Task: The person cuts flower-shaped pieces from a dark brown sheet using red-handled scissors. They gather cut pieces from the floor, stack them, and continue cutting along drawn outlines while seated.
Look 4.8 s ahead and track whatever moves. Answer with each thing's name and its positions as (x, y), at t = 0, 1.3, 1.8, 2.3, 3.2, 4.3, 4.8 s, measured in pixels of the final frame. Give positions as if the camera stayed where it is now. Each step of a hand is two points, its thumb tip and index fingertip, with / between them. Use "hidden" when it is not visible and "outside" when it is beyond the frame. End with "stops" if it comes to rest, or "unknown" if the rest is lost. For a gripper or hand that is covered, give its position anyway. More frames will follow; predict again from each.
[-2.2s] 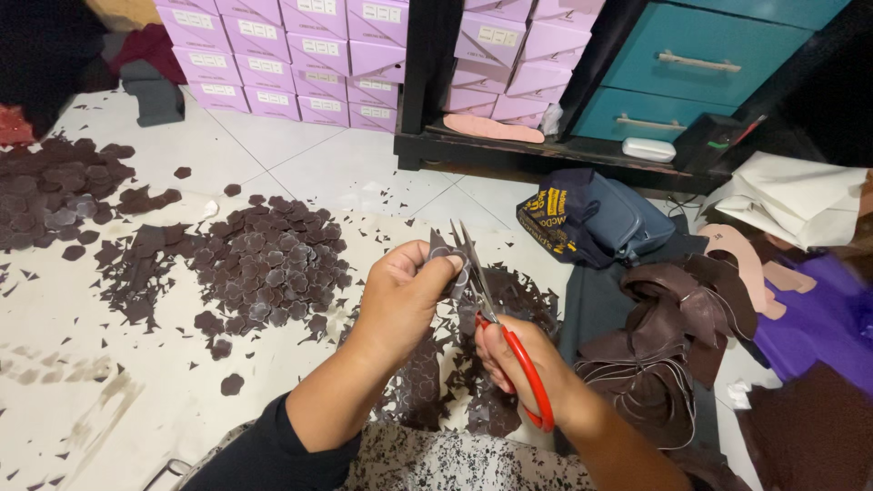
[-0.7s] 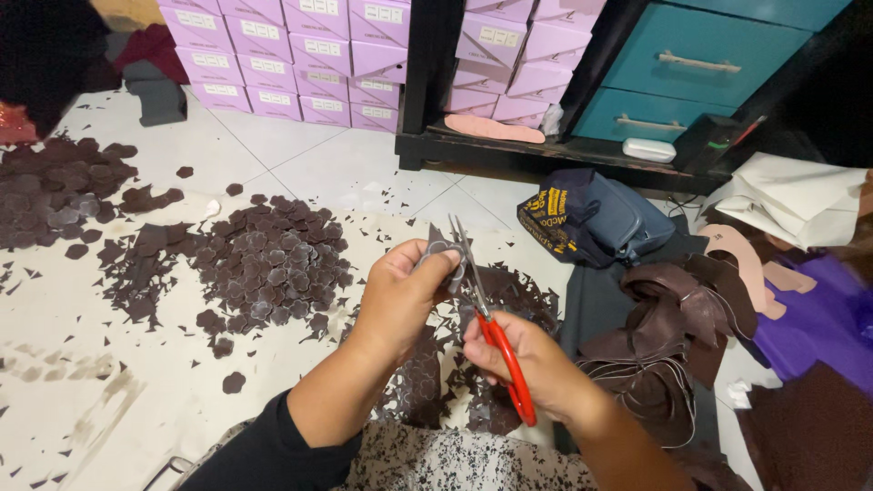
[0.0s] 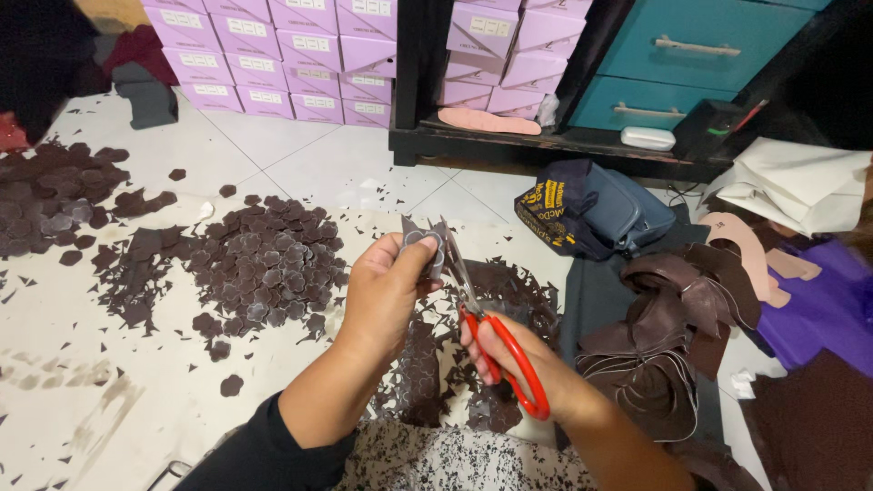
red-handled scissors: (479, 319) (487, 324) (488, 325) (487, 322) (489, 324) (483, 275) (505, 307)
small brown piece with flower outline: (423, 247) (423, 249) (420, 244) (427, 242) (424, 246) (427, 205) (441, 229)
left hand: (426, 239)/(431, 255) (430, 244)/(434, 253) (433, 245)/(436, 251) (440, 251)/(439, 258) (437, 257)/(442, 260) (437, 209)/(444, 210) (456, 235)/(461, 237)
right hand: (483, 323)/(467, 343) (478, 324)/(487, 363) (480, 327)/(488, 367) (480, 327)/(484, 361) (482, 333)/(489, 363) (475, 275)/(472, 320) (493, 318)/(506, 349)

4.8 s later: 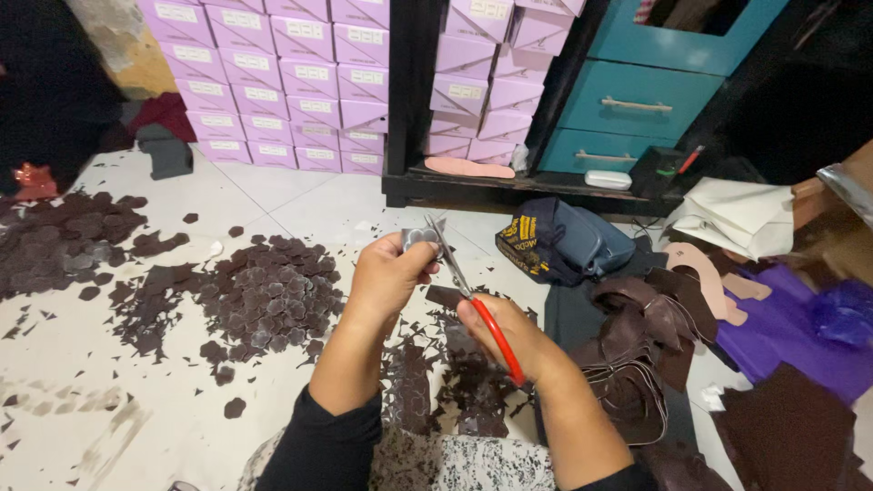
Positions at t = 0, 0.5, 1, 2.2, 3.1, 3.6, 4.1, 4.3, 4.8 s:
red-handled scissors: (472, 299) (479, 308) (479, 325) (465, 319) (470, 323) stops
small brown piece with flower outline: (421, 240) (428, 238) (440, 253) (430, 258) stops
left hand: (432, 244)/(437, 246) (442, 244)/(446, 245) (448, 256)/(450, 259) (440, 260)/(443, 259) stops
right hand: (462, 304)/(475, 334) (470, 315)/(474, 344) (467, 333)/(467, 353) (457, 321)/(455, 350) (463, 329)/(461, 353) (458, 333)/(457, 356) (455, 332)/(454, 355) (455, 331)/(457, 352) (462, 323)/(463, 357)

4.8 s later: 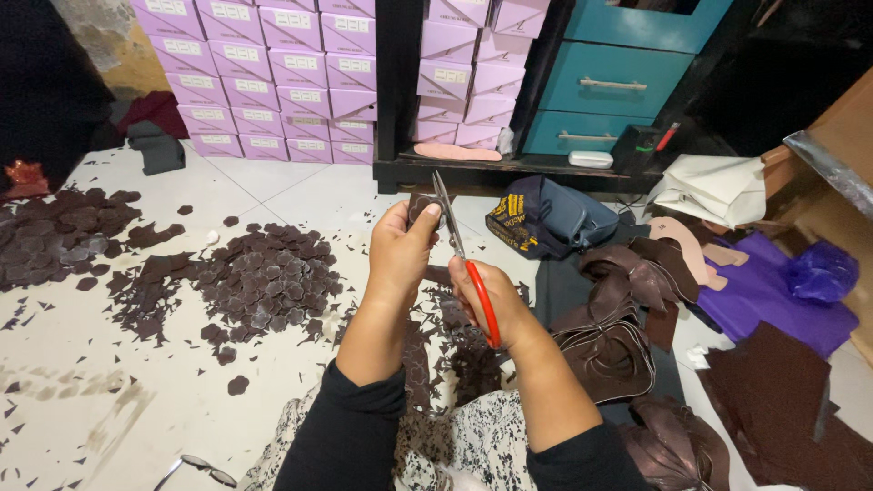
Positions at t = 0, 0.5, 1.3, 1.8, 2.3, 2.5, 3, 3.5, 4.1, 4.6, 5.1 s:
red-handled scissors: (465, 261) (464, 260) (467, 261) (465, 264) (465, 263) (465, 262) (465, 263) (467, 266) (468, 260) (471, 252) (515, 251)
small brown piece with flower outline: (424, 209) (423, 206) (426, 202) (422, 204) (417, 202) (419, 198) (428, 201) (425, 204) (432, 206) (430, 203) (433, 228)
left hand: (437, 206)/(438, 210) (432, 209)/(435, 210) (432, 207)/(435, 205) (429, 210)/(436, 207) (422, 206)/(430, 201) (425, 203)/(431, 205) (434, 208)/(442, 213) (433, 210)/(440, 215) (439, 209)/(435, 209) (436, 206)/(432, 207) (441, 226)/(445, 214)
right hand: (456, 259)/(459, 295) (456, 263)/(463, 296) (460, 258)/(461, 294) (459, 266)/(456, 298) (456, 262)/(462, 299) (455, 262)/(461, 298) (458, 262)/(458, 294) (459, 267)/(464, 300) (462, 259)/(460, 293) (466, 251)/(462, 291) (473, 251)/(486, 267)

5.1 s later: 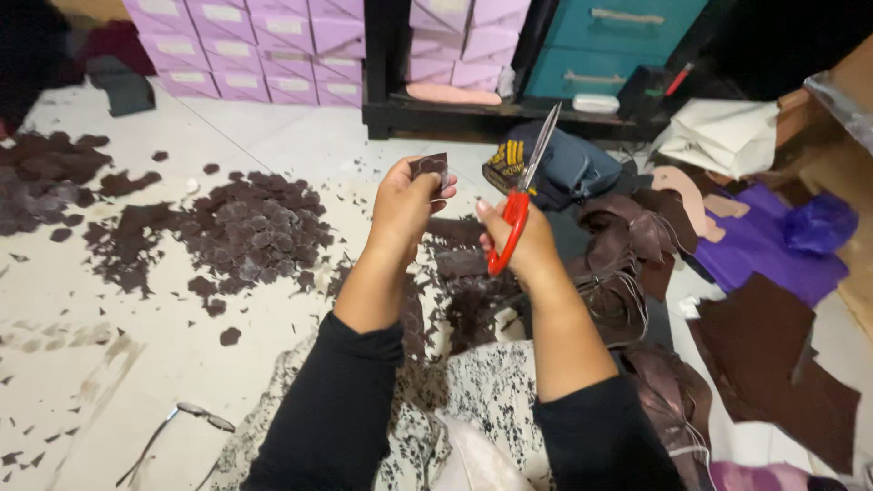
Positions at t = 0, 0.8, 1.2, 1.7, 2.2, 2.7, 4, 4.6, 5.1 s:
red-handled scissors: (520, 195) (572, 179) (612, 193) (585, 199) (594, 208) (615, 209) (571, 205) (542, 207) (517, 212)
small brown piece with flower outline: (430, 169) (535, 202) (562, 221) (545, 232) (553, 239) (571, 238) (537, 237) (513, 235) (513, 224)
long brown strip with flower outlines: (412, 325) (406, 300) (405, 295) (410, 288) (421, 293) (458, 288) (413, 285) (420, 279) (494, 214)
left hand: (439, 167)/(443, 154) (528, 221)/(520, 189) (425, 320)/(394, 318) (414, 307)/(395, 298) (410, 302)/(403, 291) (457, 289)/(454, 282) (407, 293)/(398, 291) (432, 288)/(408, 275) (500, 236)/(493, 217)
right hand: (473, 195)/(488, 213) (539, 190)/(551, 192) (574, 211)/(583, 208) (557, 224)/(561, 223) (560, 230)/(569, 233) (583, 234)/(587, 230) (545, 228)/(551, 227) (522, 229)/(528, 227) (496, 223)/(502, 224)

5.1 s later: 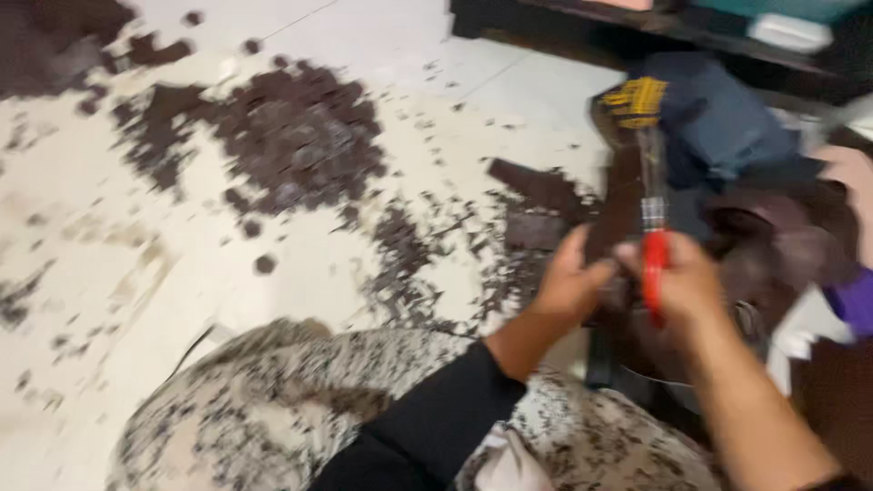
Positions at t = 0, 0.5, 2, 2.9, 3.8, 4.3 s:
red-handled scissors: (655, 235) (681, 230) (766, 289) (687, 252) (707, 256) (814, 276)
small brown piece with flower outline: (647, 257) (652, 241) (724, 309) hidden hidden (764, 287)
long brown strip with flower outlines: (621, 232) (627, 242) (674, 297) (637, 262) (648, 265) (730, 270)
left hand: (615, 257)/(610, 221) (588, 250)/(585, 215) (529, 335)/(524, 309) (612, 258)/(626, 251) (497, 370)/(515, 340) (564, 248)/(569, 194)
right hand: (618, 244)/(624, 242) (628, 241)/(645, 233) (693, 308)/(716, 292) (646, 279)/(673, 266) (654, 277)/(676, 260) (733, 287)/(755, 272)

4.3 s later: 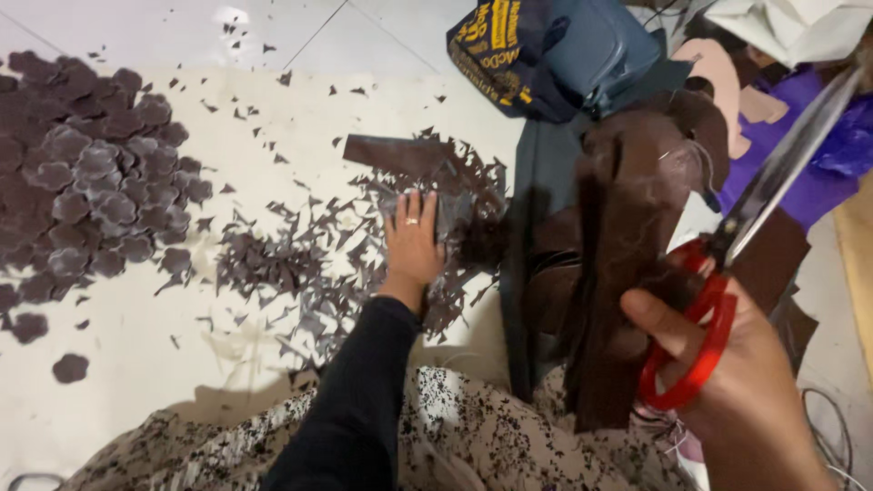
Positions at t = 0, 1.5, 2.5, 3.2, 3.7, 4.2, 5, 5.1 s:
red-handled scissors: (719, 262) (672, 252) (450, 266) (380, 213) (425, 203) (370, 222) (420, 214) (428, 229)
long brown strip with flower outlines: (625, 266) (586, 278) (392, 309) (326, 238) (329, 262) (336, 262) (357, 313) (357, 335)
left hand: (449, 241)/(436, 176) (446, 306)/(456, 272) (413, 351)/(422, 300) (338, 242)/(339, 229) (325, 249)/(338, 237) (325, 241)/(344, 218) (317, 304)/(343, 248) (311, 335)/(343, 260)
right hand: (632, 291)/(653, 261) (604, 291)/(614, 262) (424, 325)/(423, 264) (369, 263)/(367, 227) (383, 223)/(392, 199) (347, 258)/(345, 221) (372, 287)/(388, 262) (374, 300)/(389, 274)

